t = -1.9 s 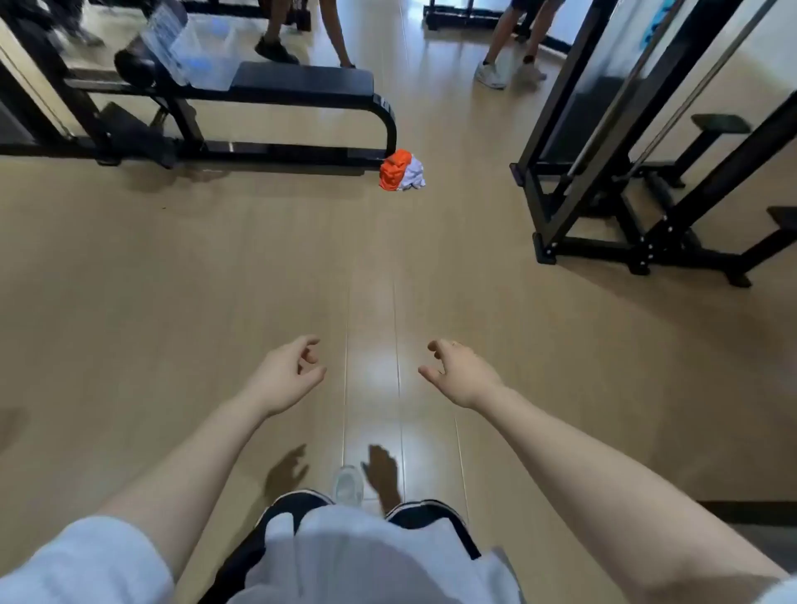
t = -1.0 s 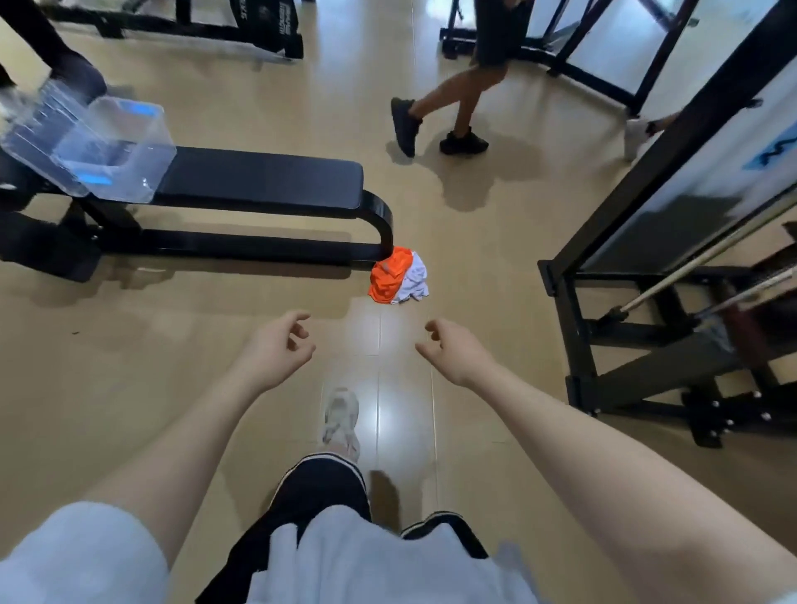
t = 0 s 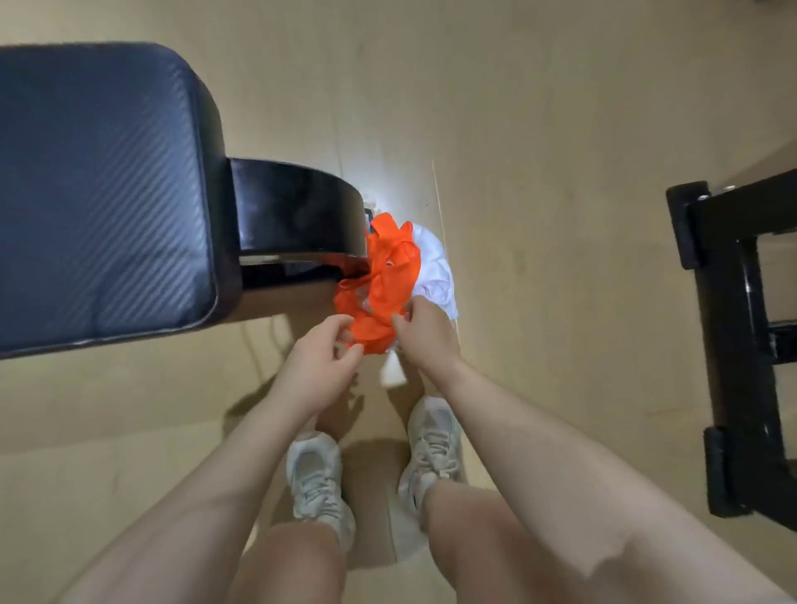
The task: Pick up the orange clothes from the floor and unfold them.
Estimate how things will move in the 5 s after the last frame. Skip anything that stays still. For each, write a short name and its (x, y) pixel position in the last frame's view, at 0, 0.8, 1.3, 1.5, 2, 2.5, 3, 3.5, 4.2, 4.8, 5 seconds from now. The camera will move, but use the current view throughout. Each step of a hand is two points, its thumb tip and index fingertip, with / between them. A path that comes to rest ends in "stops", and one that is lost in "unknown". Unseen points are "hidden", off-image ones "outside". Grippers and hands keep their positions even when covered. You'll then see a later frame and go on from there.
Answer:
orange tank top: (385, 283) (447, 319) (502, 447) (457, 450) (310, 559) (124, 411) hidden (286, 439) hidden (742, 526) (584, 437)
left hand: (358, 341)/(355, 314) (510, 360)/(475, 298) unknown
right hand: (396, 315)/(402, 319) (510, 372)/(498, 367) unknown

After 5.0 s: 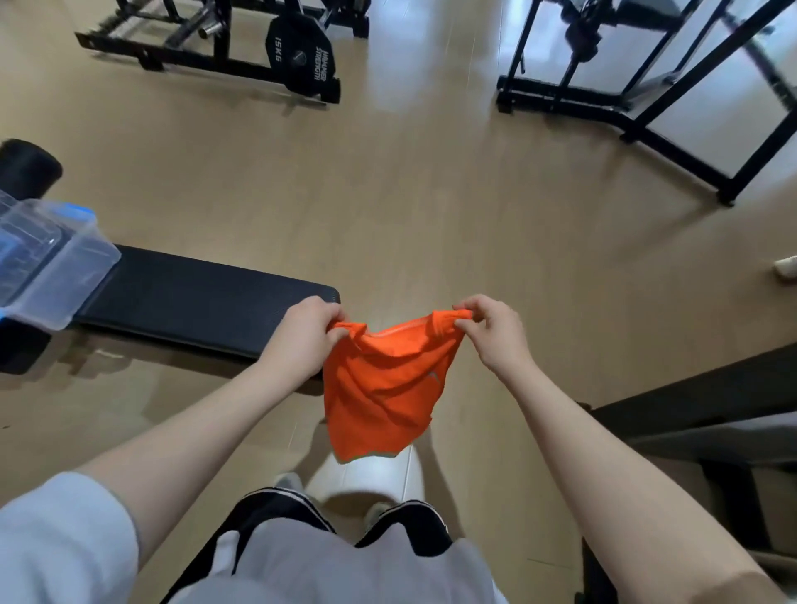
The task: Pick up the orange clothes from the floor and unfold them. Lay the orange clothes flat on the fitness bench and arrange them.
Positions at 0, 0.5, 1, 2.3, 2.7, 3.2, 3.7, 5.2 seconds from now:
orange tank top: (384, 384) (336, 325) (197, 277) (220, 292) (221, 294) (220, 285) (224, 304) (227, 301)
left hand: (350, 324)/(345, 324) (263, 275)/(265, 277) (99, 274)/(101, 278) (205, 247)/(204, 259) (223, 264)/(223, 265) (215, 246)/(215, 251) (268, 266)/(270, 275) (141, 311)/(130, 302)
right hand: (459, 320)/(454, 309) (379, 218)/(376, 219) (176, 216)/(178, 218) (257, 258)/(263, 267) (236, 268)/(241, 268) (243, 241)/(244, 244) (322, 284)/(321, 289) (174, 335)/(195, 324)

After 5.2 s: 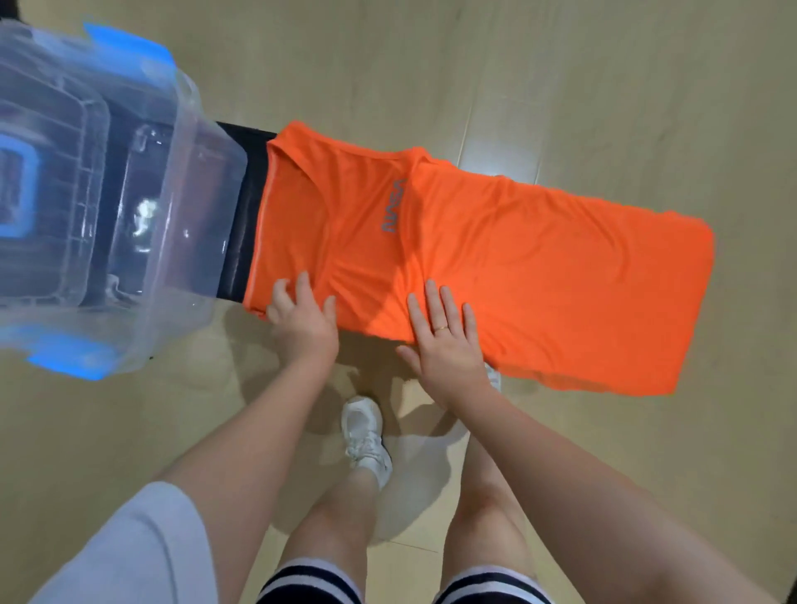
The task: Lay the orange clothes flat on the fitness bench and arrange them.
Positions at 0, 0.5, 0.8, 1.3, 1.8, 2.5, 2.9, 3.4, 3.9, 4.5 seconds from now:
orange tank top: (479, 268) (483, 267) (468, 259) (479, 261) (479, 271) (469, 290) (461, 291) (434, 273) (413, 231) (413, 231)
left hand: (327, 295)/(298, 272) (281, 310)/(272, 299) (327, 307)/(323, 261) (278, 225)/(271, 210) (265, 206)/(254, 164) (329, 183)/(324, 171) (340, 203)/(347, 170) (376, 294)/(366, 238) (510, 450)/(520, 404) (496, 376)/(496, 374)
right hand: (403, 347)/(417, 308) (395, 367)/(407, 316) (412, 365)/(422, 325) (377, 236)/(377, 228) (328, 188)/(335, 189) (410, 155)/(416, 154) (380, 178)/(383, 143) (494, 311)/(525, 277) (621, 433)/(630, 414) (545, 371)/(546, 360)

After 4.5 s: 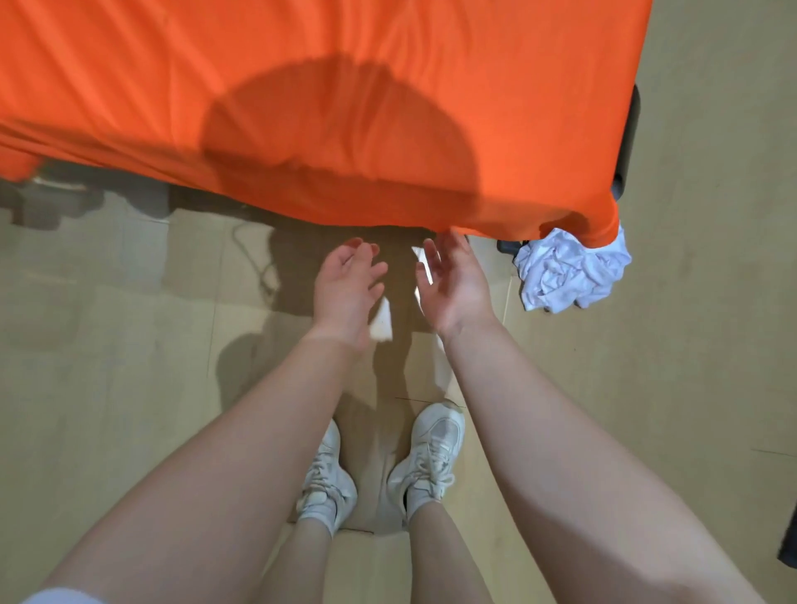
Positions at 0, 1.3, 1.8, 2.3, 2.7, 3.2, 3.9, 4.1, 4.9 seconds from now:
orange tank top: (274, 81) (256, 84) (243, 78) (226, 81) (244, 82) (313, 83) (300, 58) (301, 63) (282, 54)
left hand: (364, 246)/(368, 246) (204, 221)/(208, 223) (336, 40)/outside (446, 54)/(439, 37) (385, 21)/(388, 8) (23, 168)/(75, 185) outside outside outside
right hand: (440, 237)/(440, 219) (493, 246)/(514, 277) (575, 77)/(578, 72) (550, 96)/(559, 98) (637, 40)/(634, 41) (178, 139)/(148, 102) outside outside outside/(37, 10)

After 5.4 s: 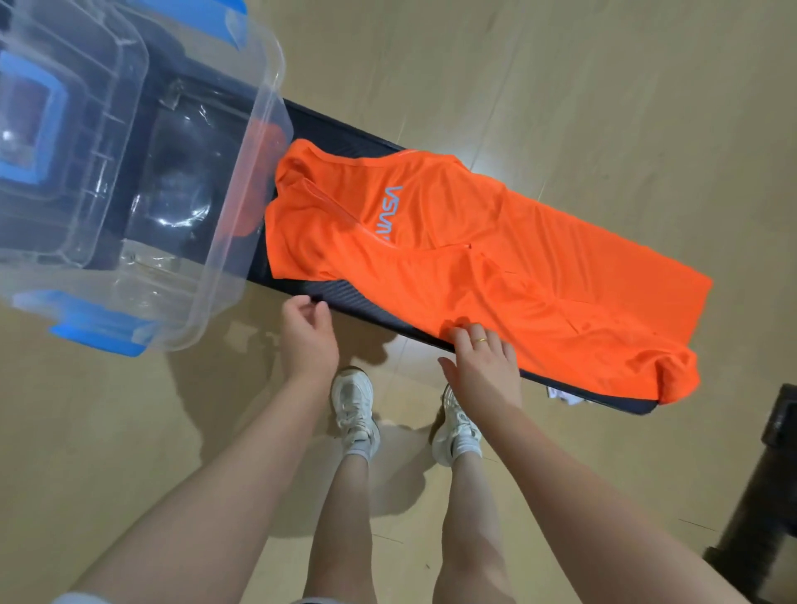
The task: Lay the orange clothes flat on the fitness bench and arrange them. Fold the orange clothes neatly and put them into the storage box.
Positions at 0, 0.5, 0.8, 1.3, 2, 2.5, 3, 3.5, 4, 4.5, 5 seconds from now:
orange tank top: (479, 268) (484, 282) (484, 292) (465, 290) (456, 254) (477, 263) (474, 270) (461, 267) (511, 280) (533, 289) (532, 289)
left hand: (321, 302)/(313, 296) (282, 274)/(293, 262) (304, 271)/(311, 283) (267, 305)/(275, 292) (264, 290)/(254, 275) (332, 270)/(327, 261) (292, 275)/(281, 243) (511, 367)/(524, 347) (576, 397)/(584, 396) (593, 377)/(593, 354) (592, 334)/(583, 324)
right hand: (448, 377)/(458, 349) (475, 375)/(470, 356) (459, 370)/(458, 356) (367, 251)/(364, 226) (343, 192)/(343, 154) (394, 270)/(400, 243) (397, 287)/(398, 265) (590, 361)/(604, 335) (674, 383)/(677, 393) (680, 388)/(675, 370) (691, 366)/(685, 376)

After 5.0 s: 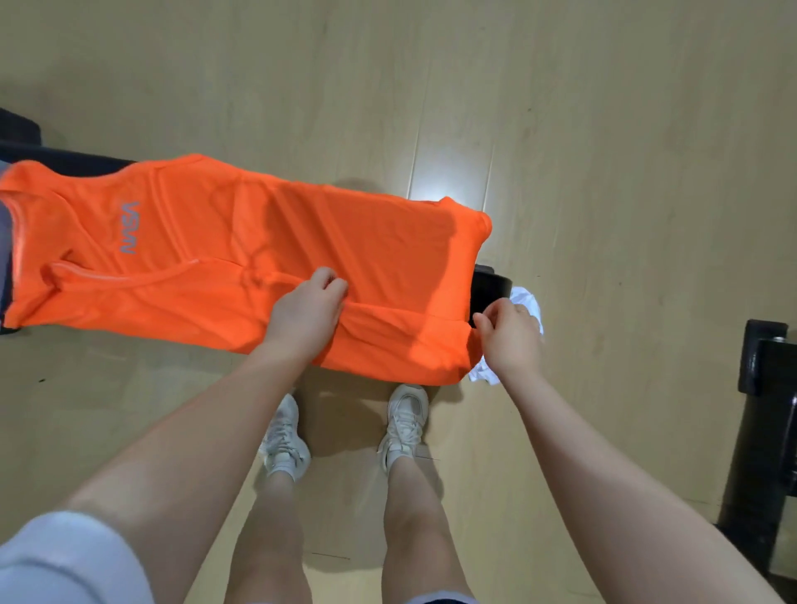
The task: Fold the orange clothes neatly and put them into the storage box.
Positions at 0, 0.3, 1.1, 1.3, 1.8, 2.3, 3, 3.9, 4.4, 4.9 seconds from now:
orange tank top: (249, 264) (234, 254) (226, 244) (213, 229) (221, 264) (239, 271) (254, 270) (233, 271) (198, 272) (182, 262)
left hand: (341, 298)/(341, 290) (311, 230)/(313, 208) (312, 169)/(309, 166) (299, 154)/(300, 147) (280, 274)/(284, 268) (423, 244)/(428, 221) (402, 304)/(395, 268) (210, 268)/(198, 234) (107, 238)/(115, 209) (80, 184)/(76, 203)
right hand: (481, 313)/(484, 325) (413, 228)/(414, 221) (387, 180)/(391, 181) (402, 152)/(407, 155) (436, 320)/(436, 303) (458, 225)/(470, 242) (488, 290)/(508, 281) (279, 275)/(301, 245) (193, 224)/(200, 211) (140, 287)/(138, 269)

